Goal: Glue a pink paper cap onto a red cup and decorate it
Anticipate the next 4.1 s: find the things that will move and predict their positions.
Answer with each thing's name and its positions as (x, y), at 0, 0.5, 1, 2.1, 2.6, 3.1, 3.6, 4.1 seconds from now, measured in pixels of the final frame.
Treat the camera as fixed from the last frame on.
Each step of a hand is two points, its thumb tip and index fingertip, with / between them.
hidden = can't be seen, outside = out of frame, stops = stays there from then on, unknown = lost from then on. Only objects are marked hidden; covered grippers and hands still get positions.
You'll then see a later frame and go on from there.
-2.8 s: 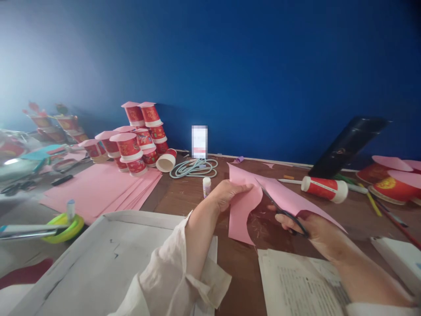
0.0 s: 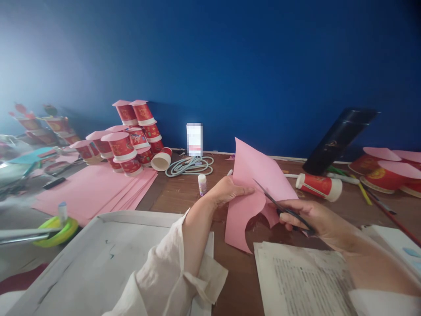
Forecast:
black scissors: (282, 207) (279, 208) (278, 207) (281, 209) (281, 188) (276, 188) (268, 192) (270, 193)
pink paper sheet: (257, 184) (260, 183) (262, 182) (261, 187) (274, 163) (265, 167) (258, 170) (265, 167)
left hand: (259, 189)/(255, 185) (260, 192)/(258, 189) (260, 192)/(259, 188) (258, 191)/(257, 183) (264, 179)/(258, 193) unknown
right hand: (279, 215)/(268, 207) (277, 215)/(268, 209) (278, 215)/(269, 211) (280, 218)/(271, 210) (275, 190)/(273, 184) (270, 193)/(269, 184) (260, 199)/(258, 189) (264, 200)/(262, 189)

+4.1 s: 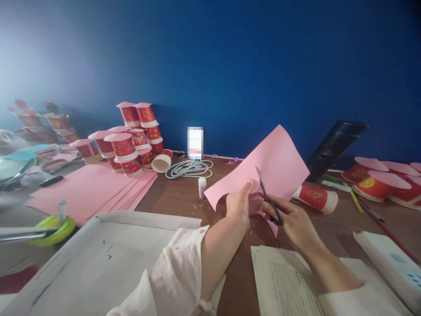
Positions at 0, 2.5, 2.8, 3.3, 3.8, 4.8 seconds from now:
pink paper sheet: (263, 173) (258, 182) (260, 180) (264, 180) (268, 181) (270, 182)
left hand: (251, 180)/(255, 189) (249, 178)/(247, 186) (251, 178)/(250, 187) (251, 177)/(249, 187) (248, 177)/(243, 186) (251, 180)/(249, 189)

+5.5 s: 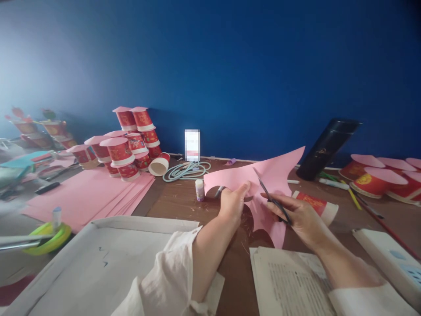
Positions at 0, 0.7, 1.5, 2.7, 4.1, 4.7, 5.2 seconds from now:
pink paper sheet: (266, 185) (264, 193) (261, 194) (261, 197) (261, 200) stops

